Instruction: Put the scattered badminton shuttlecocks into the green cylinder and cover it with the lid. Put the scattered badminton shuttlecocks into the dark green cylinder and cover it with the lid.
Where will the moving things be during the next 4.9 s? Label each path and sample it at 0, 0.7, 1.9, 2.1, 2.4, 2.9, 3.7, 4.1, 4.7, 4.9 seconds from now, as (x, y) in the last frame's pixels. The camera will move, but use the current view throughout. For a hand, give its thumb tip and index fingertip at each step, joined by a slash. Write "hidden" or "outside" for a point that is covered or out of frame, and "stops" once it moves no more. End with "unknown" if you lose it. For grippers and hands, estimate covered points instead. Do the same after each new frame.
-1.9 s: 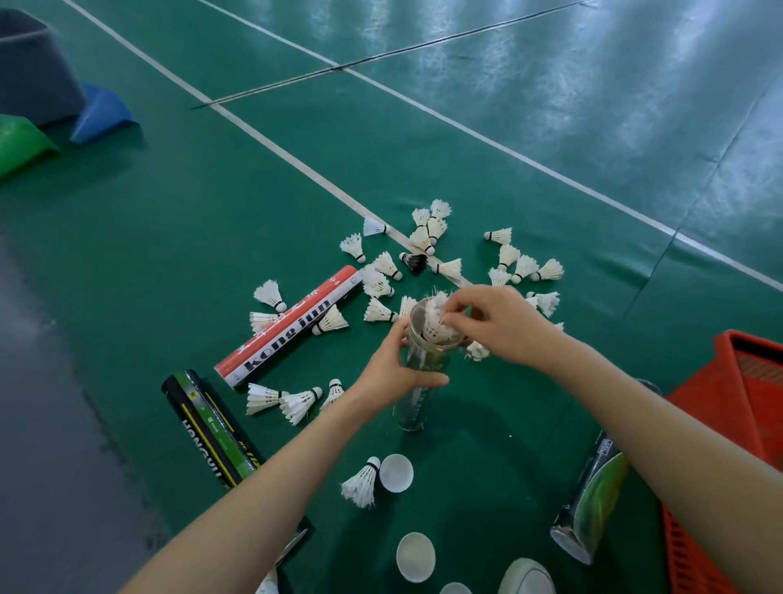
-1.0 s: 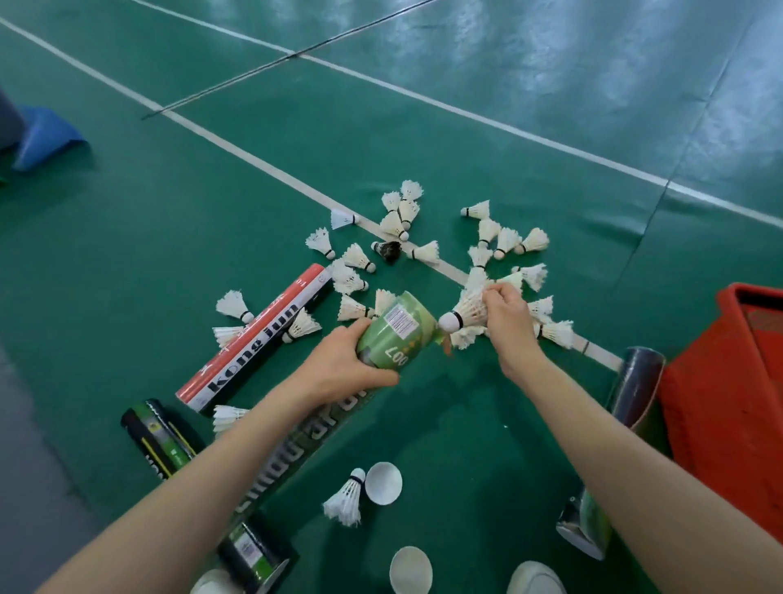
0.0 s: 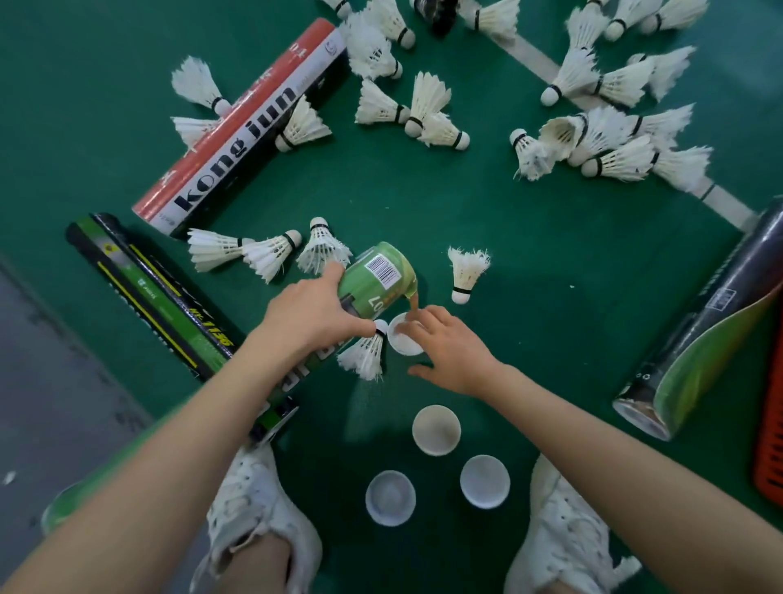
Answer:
green shuttlecock tube: (263, 374) (302, 355) (373, 321) (394, 304) (444, 296) (453, 294) (432, 293) stops
dark green and black tube: (716, 318) (716, 318) (716, 318) (716, 318) (716, 318) (716, 318) (692, 247) (583, 126) (429, 167) (436, 212)
white plastic lid: (405, 334) (470, 230) hidden hidden hidden hidden hidden hidden hidden hidden
white shuttlecock: (466, 273) (466, 273) (466, 273) (460, 279) (504, 309) (524, 327) stops
left hand: (375, 323)/(345, 280) (406, 310)/(383, 270) (440, 280)/(405, 231) (455, 241)/(402, 220) (494, 245)/(439, 207) (507, 285)/(501, 228) (632, 290)/(609, 285) (588, 193)/(570, 198) (464, 139)/(440, 161) (477, 222)/(449, 190)
right hand: (410, 367)/(401, 325) (470, 224)/(471, 236) (515, 216)/(508, 208) (449, 284)/(458, 255) (503, 300)/(510, 291) (597, 290)/(598, 276) (660, 254)/(728, 242) (600, 188)/(594, 175) (527, 231)/(511, 211) (540, 159)/(553, 140)

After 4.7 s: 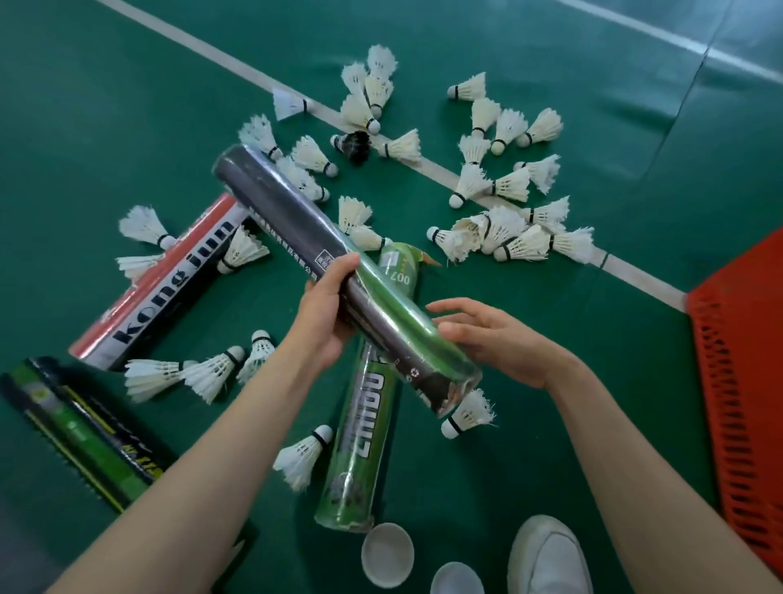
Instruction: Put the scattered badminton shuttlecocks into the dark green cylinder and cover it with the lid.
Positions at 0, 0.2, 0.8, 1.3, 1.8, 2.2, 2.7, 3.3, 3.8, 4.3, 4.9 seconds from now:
dark green and black tube: (349, 279) (359, 317) (291, 344) (274, 336) (280, 343) (294, 333) (304, 335) (338, 333) (330, 343) (347, 355) (334, 342)
white shuttlecock: (448, 242) (448, 242) (444, 238) (443, 238) (493, 316) stops
white shuttlecock: (471, 231) (471, 231) (471, 231) (471, 231) (471, 231) (477, 210) hidden hidden hidden hidden hidden
white shuttlecock: (524, 246) (524, 246) (524, 246) (524, 246) (524, 246) (524, 246) (524, 246) (524, 244) (518, 251) (504, 273) hidden
left hand: (368, 258)/(359, 272) (391, 325)/(368, 297) (363, 334)/(341, 280) (344, 324)/(327, 268) (352, 333)/(338, 274) (367, 322)/(353, 266) (377, 327)/(363, 266) (405, 327)/(392, 264) (405, 332)/(388, 269) (413, 353)/(395, 282) (411, 334)/(392, 272)
right hand: (435, 328)/(425, 308) (436, 266)/(450, 245) (453, 237)/(448, 237) (437, 244)/(431, 240) (477, 252)/(482, 262) (481, 235)/(492, 210) (466, 248)/(449, 257) (526, 238)/(549, 218) (533, 241)/(540, 227) (528, 249)/(493, 233) (493, 235)/(488, 220)

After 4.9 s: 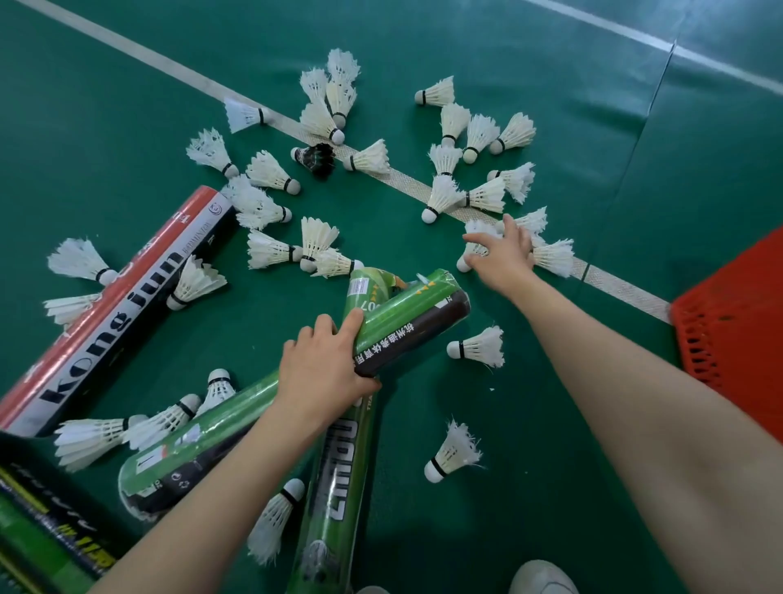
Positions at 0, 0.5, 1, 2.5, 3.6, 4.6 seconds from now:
dark green and black tube: (296, 389) (287, 393) (290, 420) (285, 448) (272, 468) (246, 542)
white shuttlecock: (453, 452) (453, 452) (453, 452) (453, 452) (489, 350) hidden
white shuttlecock: (478, 241) (475, 262) (486, 335) hidden hidden hidden
left hand: (383, 374)/(358, 305) (376, 373)/(353, 303) (381, 409)/(362, 330) (378, 433)/(352, 352) (371, 452)/(348, 368) (346, 529)/(333, 437)
right hand: (468, 254)/(462, 237) (488, 264)/(489, 248) (510, 302)/(481, 289) (477, 323)/(449, 305) (479, 345)/(490, 319) outside/(425, 589)

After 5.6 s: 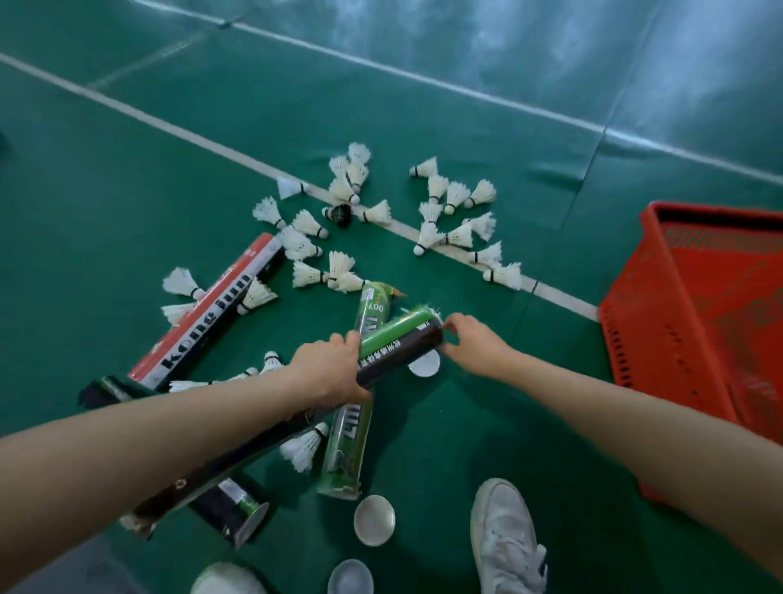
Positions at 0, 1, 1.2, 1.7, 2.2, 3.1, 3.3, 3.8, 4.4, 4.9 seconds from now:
dark green and black tube: (300, 410) (365, 292) (368, 280) (358, 269) (353, 277) (353, 300) (350, 301) (347, 303) (362, 283) (370, 293)
white shuttlecock: (427, 238) (427, 238) (429, 244) (441, 209) hidden hidden hidden hidden hidden hidden
white shuttlecock: (487, 256) (487, 256) (487, 256) (487, 256) (487, 256) (487, 256) (489, 248) (477, 233) (470, 233) hidden
left hand: (377, 394)/(352, 334) (410, 274)/(380, 252) (404, 260)/(376, 241) (404, 260)/(381, 226) (407, 267)/(386, 231) (417, 292)/(400, 253) (412, 290)/(394, 251) (412, 292)/(394, 251) (418, 283)/(404, 240) (431, 291)/(418, 249)
right hand: (438, 343)/(445, 324) (438, 231)/(442, 219) (428, 226)/(432, 230) (442, 196)/(444, 203) (436, 201)/(424, 207) (483, 259)/(490, 256) (484, 252)/(490, 246) (486, 223)/(486, 215) (474, 205)/(452, 214) (505, 253)/(519, 242)

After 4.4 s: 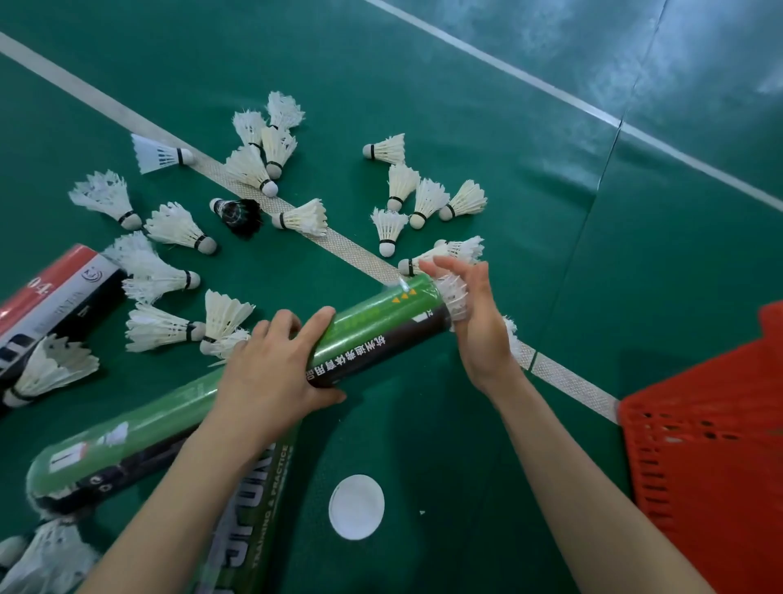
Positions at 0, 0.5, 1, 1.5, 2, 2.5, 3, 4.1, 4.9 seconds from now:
dark green and black tube: (239, 394) (256, 411) (241, 417) (273, 385) (276, 382) (249, 400) (230, 398) (244, 395) (238, 403)
white shuttlecock: (507, 328) (491, 336) (489, 313) (473, 282) hidden hidden hidden hidden hidden
white shuttlecock: (466, 250) (466, 250) (466, 250) (466, 250) (466, 250) (464, 249) (470, 273) (434, 280) hidden
white shuttlecock: (423, 261) (423, 261) (423, 261) (423, 261) (423, 261) (423, 261) (423, 261) (423, 261) (440, 274)
left hand: (352, 391)/(333, 301) (374, 403)/(357, 316) (363, 403)/(342, 319) (371, 388)/(351, 297) (375, 384)/(354, 295) (364, 381)/(335, 298) (346, 372)/(312, 293) (358, 379)/(332, 295) (354, 380)/(319, 298)
right hand: (468, 261)/(424, 265) (499, 319)/(520, 300) (478, 308)/(491, 310) (482, 268)/(476, 274) (492, 262)/(435, 246) (454, 254)/(454, 251) (469, 261)/(472, 260) (463, 245)/(419, 249) (440, 276)/(442, 244)

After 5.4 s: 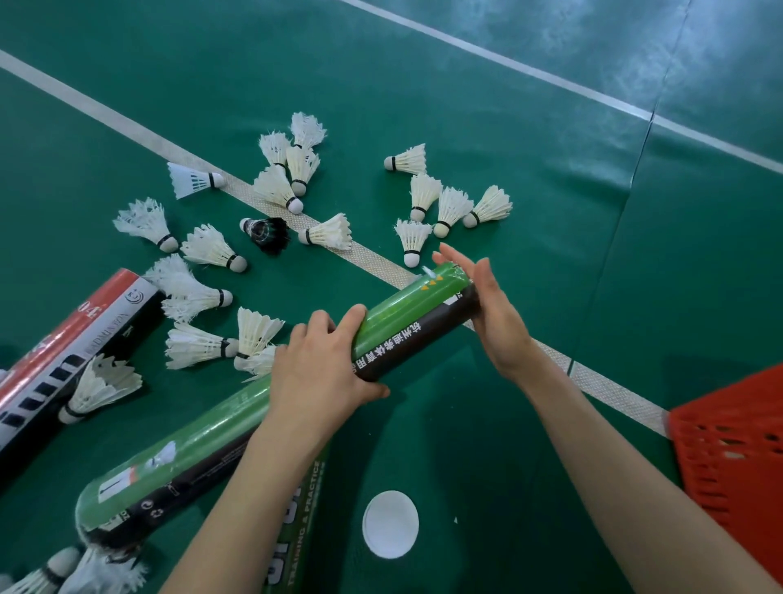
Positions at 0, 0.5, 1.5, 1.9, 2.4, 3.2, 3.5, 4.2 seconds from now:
dark green and black tube: (279, 402) (260, 409) (279, 405) (301, 344) (314, 340) (291, 367) (294, 371) (298, 366)
white shuttlecock: (412, 241) (409, 237) (447, 250) hidden hidden hidden hidden hidden
white shuttlecock: (489, 206) (489, 206) (489, 206) (489, 206) (485, 203) (502, 275) (495, 283) hidden
left hand: (393, 384)/(362, 297) (370, 384)/(330, 305) (383, 384)/(344, 299) (407, 335)/(380, 259) (412, 325)/(383, 261) (396, 358)/(373, 279) (388, 370)/(370, 286) (404, 353)/(374, 273)
right hand: (480, 255)/(436, 247) (406, 253)/(413, 215) (450, 243)/(448, 242) (492, 209)/(445, 217) (477, 210)/(492, 182) (519, 273)/(523, 259) (504, 268)/(506, 255) (491, 231)/(437, 238)

